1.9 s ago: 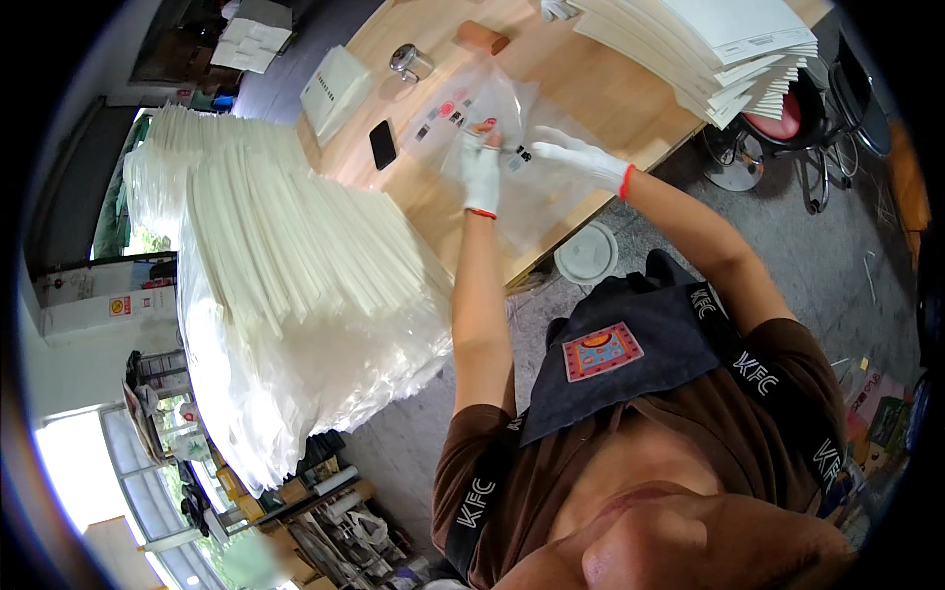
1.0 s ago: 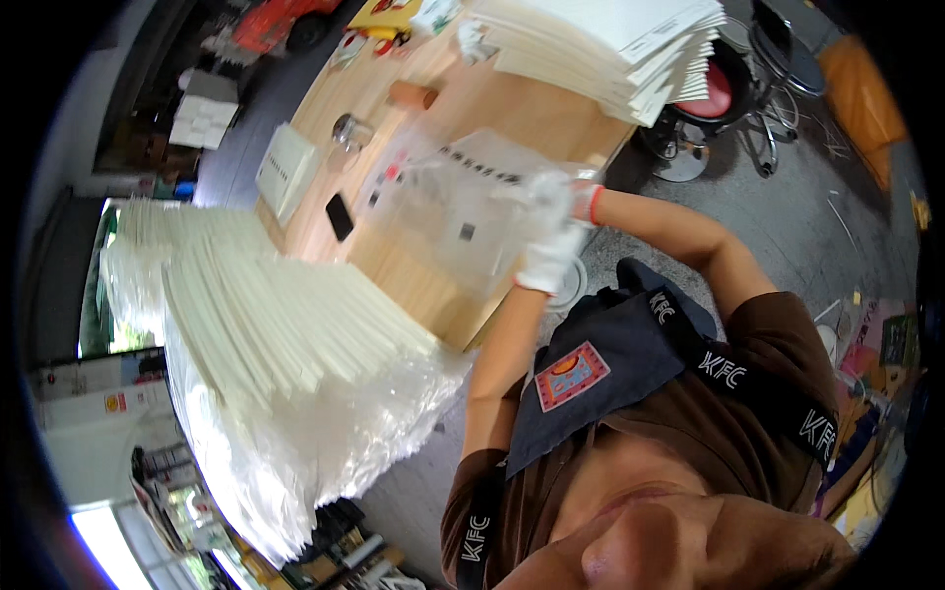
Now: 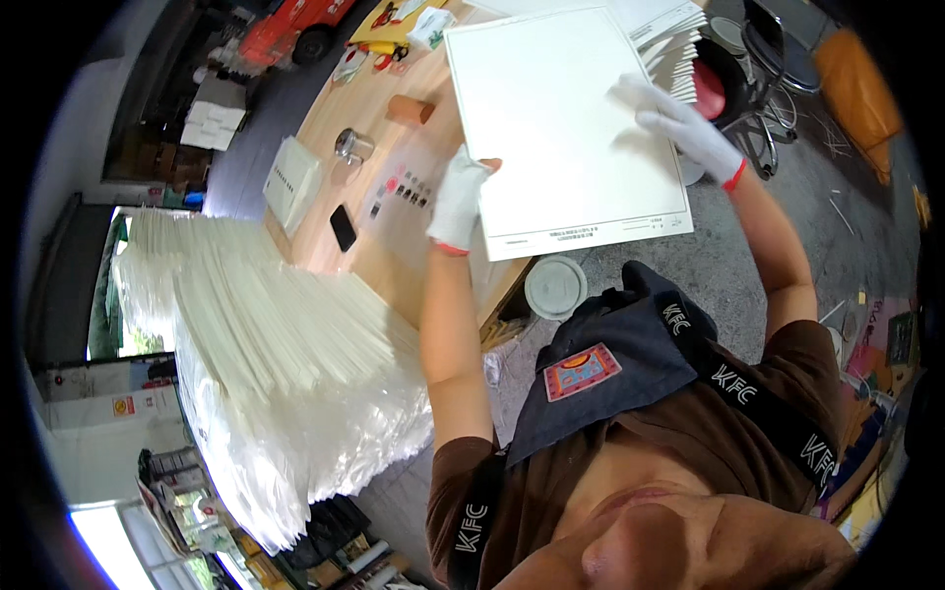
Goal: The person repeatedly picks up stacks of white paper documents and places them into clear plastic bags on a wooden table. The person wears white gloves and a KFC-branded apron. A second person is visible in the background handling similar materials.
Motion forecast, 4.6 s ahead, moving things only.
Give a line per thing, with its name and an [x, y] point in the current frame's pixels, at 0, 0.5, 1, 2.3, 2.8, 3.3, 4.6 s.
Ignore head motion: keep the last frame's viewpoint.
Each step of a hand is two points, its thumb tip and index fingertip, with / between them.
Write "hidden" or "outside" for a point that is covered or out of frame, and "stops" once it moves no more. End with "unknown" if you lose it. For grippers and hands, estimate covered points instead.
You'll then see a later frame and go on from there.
clear printed plastic bag: [428, 221] [464, 231] [443, 217] [496, 243] [402, 260] [220, 439] hidden
white paper document bundle: [564, 130] [525, 156] [515, 219] [494, 236] [407, 242] [213, 427] hidden
clear printed plastic bag: hidden hidden hidden hidden [475, 201] [475, 201] [477, 222]
left hand: [502, 158]/[511, 144] [407, 194]/[410, 168] [556, 260]/[564, 227] [532, 369]/[521, 366] [440, 345]/[427, 346] [223, 545]/[236, 547] [478, 222]/[480, 226]
right hand: [640, 122]/[625, 83] [611, 195]/[610, 179] [549, 226]/[541, 215] [633, 268]/[642, 267] [505, 245]/[491, 255] [193, 377]/[216, 382] [493, 228]/[500, 237]

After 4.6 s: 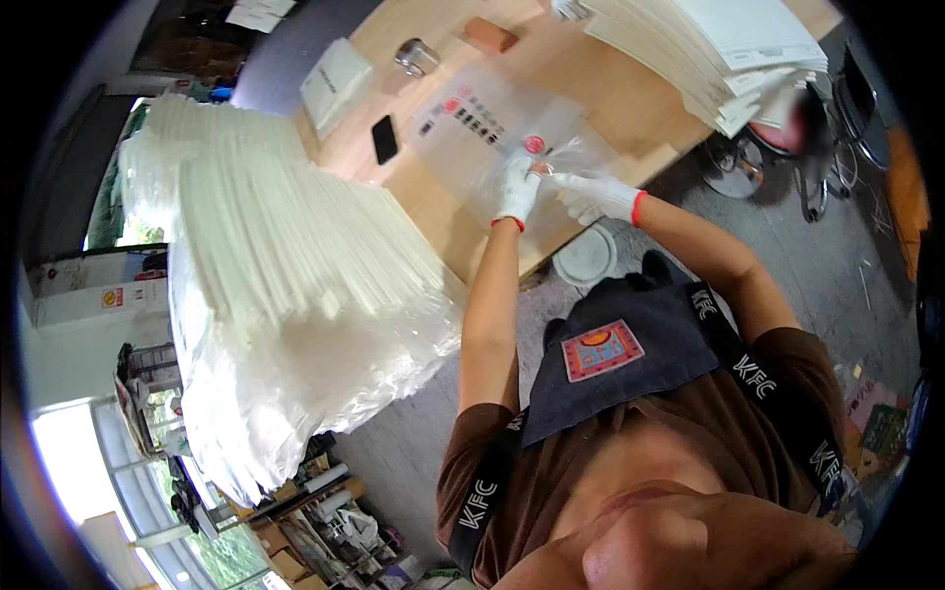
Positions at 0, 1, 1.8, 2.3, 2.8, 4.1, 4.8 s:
clear printed plastic bag: [543, 165] [543, 156] [522, 139] [564, 115] [552, 148] [513, 150] [570, 224]
white paper document bundle: [750, 29] [750, 29] [750, 29] [751, 20] [696, 92] [575, 177] [569, 221]
left hand: [543, 166]/[542, 170] [497, 134]/[494, 123] [551, 150]/[554, 145] [662, 60]/[676, 61] [651, 168]/[639, 114] [604, 188]/[605, 176] [570, 336]/[565, 333]
right hand: [562, 177]/[562, 188] [568, 136]/[569, 150] [718, 87]/[713, 64] [732, 72]/[741, 71] [697, 141]/[695, 96] [598, 214]/[595, 197] [677, 280]/[686, 276]

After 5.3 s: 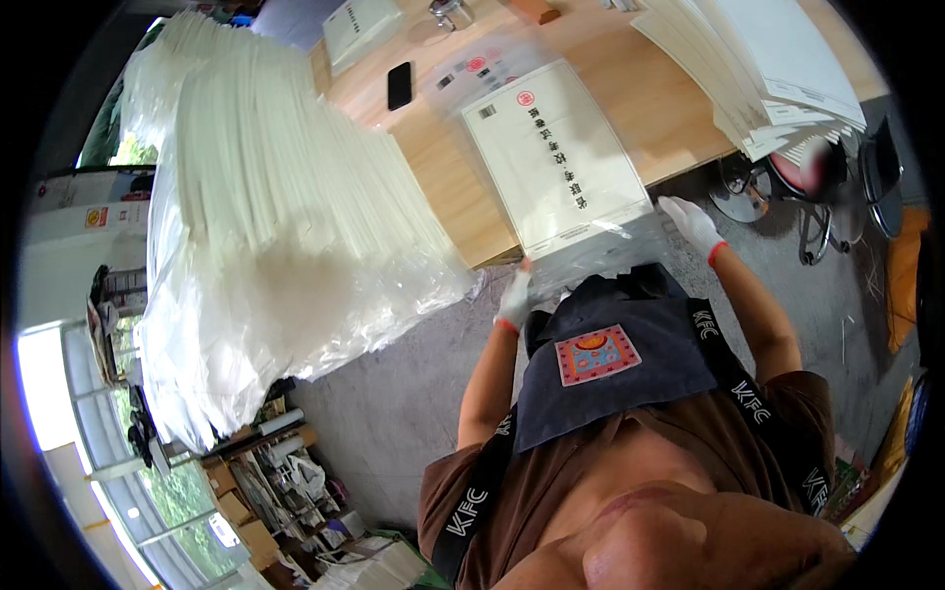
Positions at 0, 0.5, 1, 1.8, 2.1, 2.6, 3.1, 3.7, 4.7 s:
clear printed plastic bag: [558, 170] [284, 226] [214, 256] hidden hidden hidden hidden hidden hidden
white paper document bundle: [555, 158] [265, 199] [212, 228] hidden hidden hidden hidden hidden hidden
clear printed plastic bag: hidden hidden [552, 189] [527, 125] [545, 135] [521, 113] [558, 122] [540, 122] [524, 120]
white paper document bundle: [790, 52] [790, 52] [790, 52] [790, 52] [790, 52] [790, 52] [797, 51] [771, 131] [602, 184]
left hand: [532, 266]/[533, 269] [199, 405]/[176, 384] [325, 384]/[299, 401] [539, 138]/[539, 142] [491, 95]/[485, 90] [598, 172]/[603, 159] [642, 111]/[646, 102] [627, 96]/[640, 91] [608, 229]/[616, 213]
right hand: [664, 208]/[659, 213] [445, 119]/[434, 131] [276, 201]/[325, 211] [561, 148]/[561, 158] [595, 146]/[612, 159] [561, 147]/[555, 130] [774, 100]/[770, 78] [772, 154]/[789, 121] [634, 179]/[626, 178]

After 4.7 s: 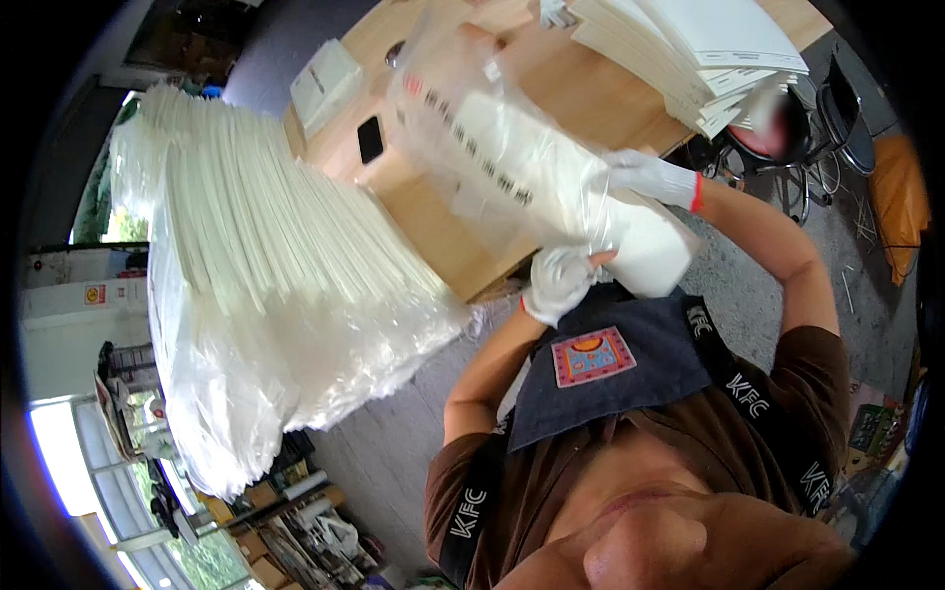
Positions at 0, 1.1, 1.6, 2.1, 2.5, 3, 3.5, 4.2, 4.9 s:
clear printed plastic bag: [487, 147] [549, 228] [535, 206] [276, 287] [195, 338] hidden hidden hidden hidden
white paper document bundle: [569, 192] [549, 225] [529, 194] [245, 253] [188, 306] hidden hidden hidden hidden
clear printed plastic bag: hidden hidden hidden hidden [488, 195] [491, 155] [493, 151] [517, 160] [518, 123]
left hand: [587, 236]/[590, 219] [536, 337]/[531, 334] [518, 306]/[512, 306] [199, 438]/[172, 421] [213, 467]/[201, 469] [522, 179]/[515, 181] [532, 169]/[528, 171] [620, 184]/[631, 165] [621, 109]/[622, 97]
right hand: [602, 183]/[595, 185] [659, 275]/[669, 274] [632, 215]/[628, 215] [406, 174]/[389, 167] [187, 231]/[229, 241] [586, 154]/[580, 170] [545, 166]/[551, 173] [556, 171]/[554, 163] [710, 65]/[703, 44]

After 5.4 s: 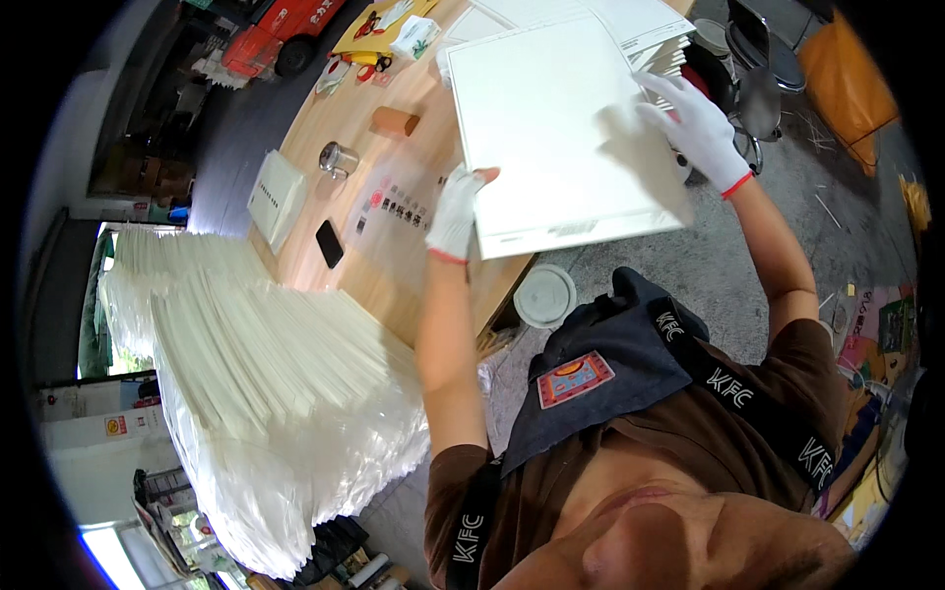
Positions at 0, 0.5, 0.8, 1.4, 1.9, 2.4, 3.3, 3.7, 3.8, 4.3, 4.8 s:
clear printed plastic bag: [421, 221] [464, 225] [411, 240] [443, 234] [473, 272] [483, 256] [223, 453] [208, 412] hidden hidden hidden
white paper document bundle: [564, 133] [529, 153] [510, 229] [487, 245] [500, 289] [477, 250] [212, 432] [203, 391] hidden hidden hidden
clear printed plastic bag: hidden hidden hidden hidden hidden hidden [399, 254] [399, 254] [399, 254] [404, 237] [425, 240]
left hand: [494, 170]/[508, 160] [462, 206]/[453, 180] [489, 252]/[479, 221] [517, 255]/[514, 244] [509, 374]/[505, 383] [502, 378]/[507, 378] [210, 547]/[209, 554] [469, 302]/[450, 293] [482, 270]/[469, 264] [451, 243]/[452, 250] [385, 226]/[391, 225]
right hand: [633, 127]/[623, 103] [583, 187]/[587, 175] [565, 226]/[572, 218] [533, 278]/[522, 253] [602, 295]/[607, 283] [606, 263]/[613, 258] [181, 387]/[208, 394] [399, 244]/[406, 246] [460, 225]/[467, 235] [488, 250]/[494, 261] [482, 219]/[492, 219]

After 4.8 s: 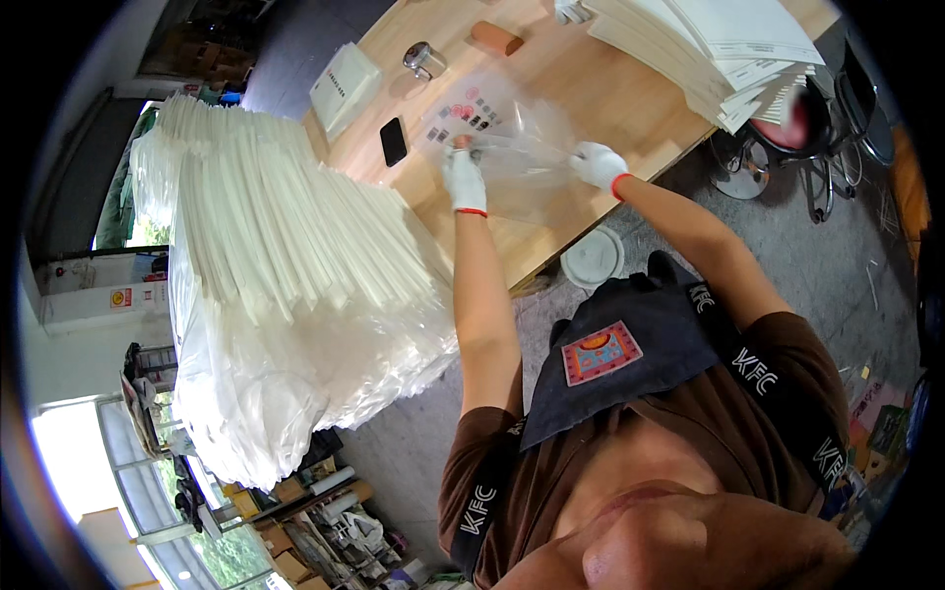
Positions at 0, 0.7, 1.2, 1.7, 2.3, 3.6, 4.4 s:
clear printed plastic bag: [520, 155] [504, 128] [526, 118] [572, 136] [564, 161] [533, 182] [556, 182]
white paper document bundle: [750, 27] [750, 27] [726, 3] [736, 22] [689, 84] [568, 208] [551, 175]
left hand: [464, 135]/[470, 136] [581, 174]/[580, 163] [592, 113]/[594, 111] [654, 61]/[667, 57] [649, 167]/[633, 120] [549, 276]/[544, 275] [541, 266]/[539, 277]
right hand: [566, 158]/[574, 161] [529, 165]/[525, 153] [730, 64]/[713, 36] [719, 104]/[700, 83] [696, 140]/[697, 124] [652, 208]/[651, 194] [640, 208]/[633, 211]

